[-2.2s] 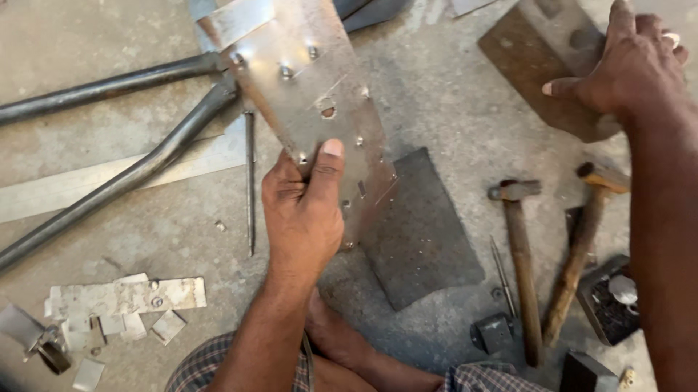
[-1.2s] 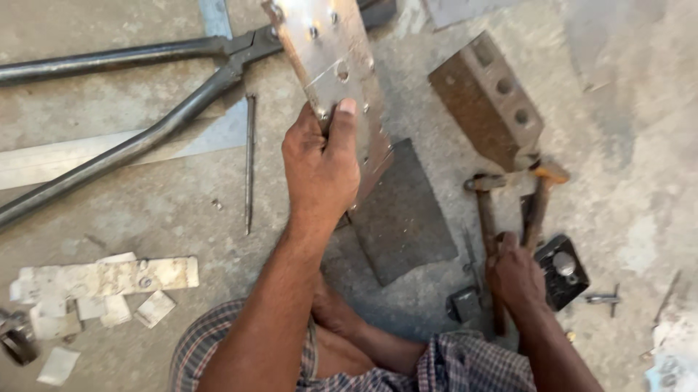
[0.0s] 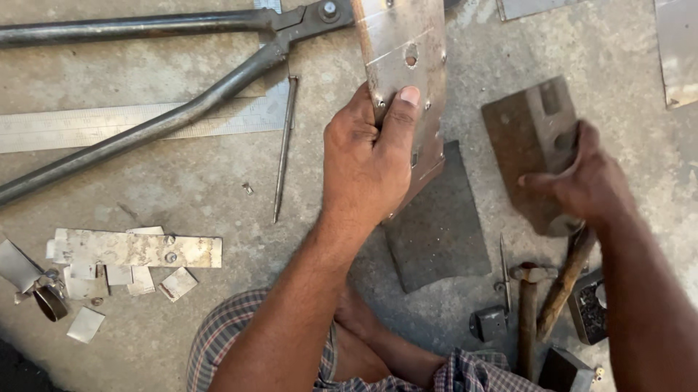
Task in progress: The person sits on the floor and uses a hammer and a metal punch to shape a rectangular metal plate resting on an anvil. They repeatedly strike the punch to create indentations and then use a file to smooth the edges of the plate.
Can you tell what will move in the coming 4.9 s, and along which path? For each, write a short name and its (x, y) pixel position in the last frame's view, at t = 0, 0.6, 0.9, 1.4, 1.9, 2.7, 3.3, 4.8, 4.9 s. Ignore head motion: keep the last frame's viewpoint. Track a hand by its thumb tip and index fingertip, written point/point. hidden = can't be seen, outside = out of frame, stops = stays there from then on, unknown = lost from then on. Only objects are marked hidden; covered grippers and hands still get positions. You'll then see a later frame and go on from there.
perforated sheet metal plate: (409, 71) (418, 75) (399, 72) (412, 79) (449, 205) (426, 216) (421, 213) (426, 209) (423, 208)
rusty iron anvil block: (537, 152) (501, 199) (469, 215) stops
orange-headed sledge hammer: (569, 272) (569, 272) (569, 272) (569, 272) (569, 253) (597, 248) (571, 216) (615, 215) (615, 215)
ball-peen hammer: (527, 321) (527, 321) (527, 321) (527, 321) (527, 321) (527, 321) (527, 321) (552, 246) (527, 228)
left hand: (407, 94)/(416, 90) (419, 96)/(426, 90) (399, 90)/(406, 75) (413, 94)/(421, 102) (451, 199)/(434, 180) (444, 202)/(402, 196) (437, 199)/(402, 189) (445, 189)/(408, 175) (441, 188)/(404, 182)
right hand: (529, 184)/(572, 135) (468, 232)/(545, 184) (465, 254)/(517, 205) (430, 241)/(482, 168) (524, 242)/(568, 221) (577, 295)/(578, 298) (536, 275)/(559, 273) (527, 265)/(548, 229) (518, 263)/(533, 226)

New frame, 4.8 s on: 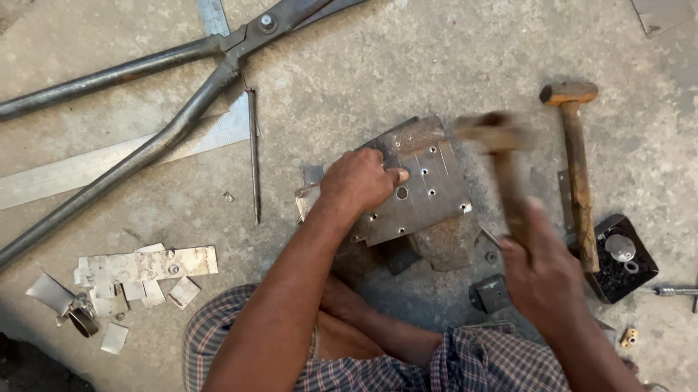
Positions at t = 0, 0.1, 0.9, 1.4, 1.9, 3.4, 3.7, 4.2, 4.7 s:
perforated sheet metal plate: (397, 196) (395, 195) (394, 189) (395, 194) (393, 195) (394, 192) (398, 186) (398, 185) (404, 181)
ball-peen hammer: (515, 212) (492, 198) (486, 194) (487, 193) (577, 279) (511, 231) (519, 231) (526, 218) (530, 213)
left hand: (408, 174)/(377, 167) (406, 174)/(375, 174) (406, 170)/(376, 172) (407, 174)/(377, 167) (401, 173)/(370, 175) (406, 173)/(370, 179) (407, 180)/(357, 191) (402, 183)/(361, 172) (410, 178)/(370, 175)
right hand: (509, 237)/(530, 196) (504, 236)/(516, 195) (493, 223)/(507, 177) (492, 215)/(504, 168) (550, 291)/(564, 268) (517, 269)/(531, 226) (515, 264)/(535, 223) (521, 256)/(545, 212) (503, 234)/(525, 190)

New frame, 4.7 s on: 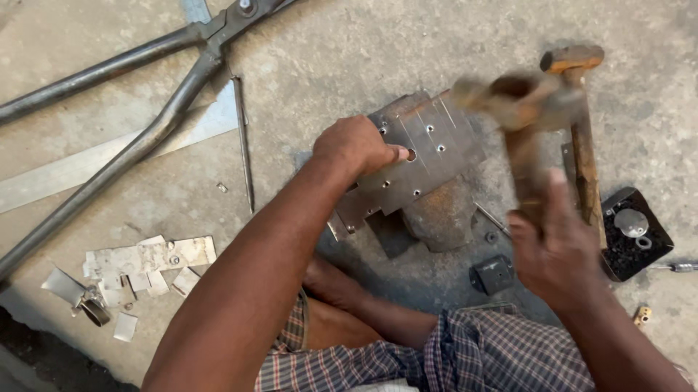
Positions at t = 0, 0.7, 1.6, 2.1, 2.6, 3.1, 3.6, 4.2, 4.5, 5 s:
perforated sheet metal plate: (402, 161) (401, 165) (400, 165) (409, 163) (424, 158) (425, 163) (425, 165) (415, 164) (415, 165) (420, 164)
ball-peen hammer: (532, 191) (495, 182) (518, 206) (505, 206) (512, 199) (505, 150) (497, 141) (466, 171) (474, 172) (479, 205)
left hand: (407, 158)/(368, 157) (410, 159)/(370, 146) (407, 160)/(366, 157) (411, 166)/(365, 154) (389, 140)/(372, 161) (396, 140)/(378, 154) (399, 143)/(374, 166) (398, 144)/(375, 154) (399, 142)/(379, 149) (405, 146)/(383, 152)
right hand: (506, 214)/(531, 166) (492, 213)/(508, 162) (511, 240)/(531, 190) (513, 243)/(528, 193) (511, 244)/(534, 198) (512, 198)/(516, 138) (530, 180)/(517, 133) (470, 203)/(488, 159) (478, 208)/(493, 162) (479, 213)/(493, 173)

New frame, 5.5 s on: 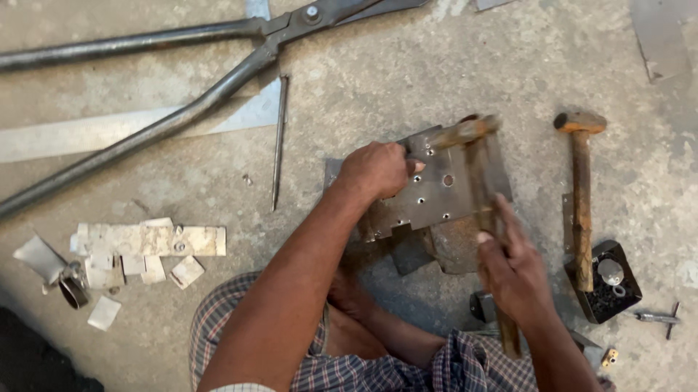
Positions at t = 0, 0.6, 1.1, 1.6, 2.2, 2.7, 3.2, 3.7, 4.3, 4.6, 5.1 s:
perforated sheet metal plate: (435, 184) (436, 185) (433, 180) (428, 177) (427, 171) (421, 174) (429, 174) (435, 177) (438, 178) (439, 174) (442, 169)
ball-peen hammer: (489, 218) (538, 226) (484, 205) (584, 263) (546, 283) (499, 255) (479, 253) (540, 246) (511, 243) (510, 223) (482, 218)
left hand: (424, 167)/(397, 172) (424, 165)/(399, 169) (419, 161)/(395, 168) (419, 171)/(389, 158) (416, 168)/(387, 154) (411, 169)/(385, 154) (381, 164)/(323, 141) (390, 182)/(347, 158) (397, 177)/(360, 167) (397, 175)/(358, 167) (398, 172)/(360, 165)
right hand: (486, 236)/(504, 198) (502, 248)/(532, 210) (481, 244)/(500, 201) (562, 306)/(574, 277) (509, 291)/(523, 254) (504, 289)/(516, 247) (489, 288)/(498, 246) (525, 281)/(535, 261) (490, 260)/(498, 250) (486, 257)/(494, 243) (479, 252)/(494, 240)

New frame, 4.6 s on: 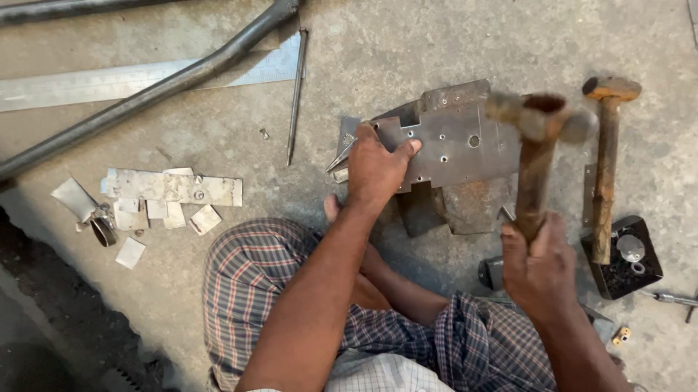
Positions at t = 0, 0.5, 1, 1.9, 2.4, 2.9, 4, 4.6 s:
perforated sheet metal plate: (459, 145) (462, 140) (459, 144) (456, 141) (458, 143) (447, 144) (417, 175) (415, 173)
ball-peen hammer: (531, 196) (503, 192) (538, 230) (505, 211) (570, 202) (592, 200) (579, 195) (526, 201)
left hand: (416, 144)/(377, 136) (417, 141)/(379, 134) (417, 144)/(376, 136) (412, 143)/(361, 121) (418, 181)/(379, 154) (414, 140)/(488, 161) (375, 174)/(420, 162) (375, 172)/(407, 161)
right hand: (501, 229)/(513, 218) (497, 226)/(515, 217) (517, 246)/(526, 254) (504, 245)/(521, 241) (553, 233)/(556, 235) (573, 231)/(577, 231) (567, 224)/(576, 212) (540, 237)/(549, 202)

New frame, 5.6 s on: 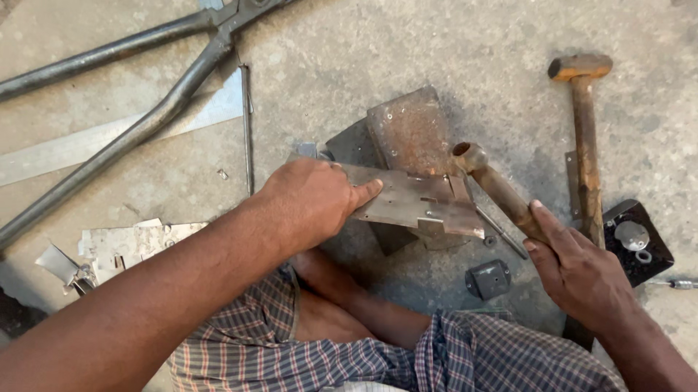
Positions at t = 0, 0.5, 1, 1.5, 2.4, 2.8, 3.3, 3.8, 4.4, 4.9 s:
perforated sheet metal plate: (387, 196) (382, 209) (387, 205) (389, 200) (396, 198) (394, 199) (392, 190) (376, 189) (354, 186) (355, 194)
ball-peen hammer: (515, 207) (507, 211) (529, 207) (529, 201) (505, 233) (544, 203) (561, 203) (571, 194) (466, 191) (472, 186)
left hand: (338, 204)/(375, 183) (343, 250)/(396, 186) (361, 263)/(397, 182) (372, 268)/(398, 176) (380, 261)/(400, 171) (386, 257)/(398, 167) (386, 254)/(397, 162) (369, 256)/(378, 160) (341, 253)/(361, 159) (343, 248)/(360, 155)
right hand: (527, 247)/(537, 206) (528, 249)/(536, 206) (532, 244)/(544, 201) (537, 240)/(554, 197) (513, 240)/(512, 213) (537, 248)/(571, 196) (540, 246)/(578, 203) (543, 243)/(599, 196) (476, 233)/(491, 185) (481, 229)/(501, 183)

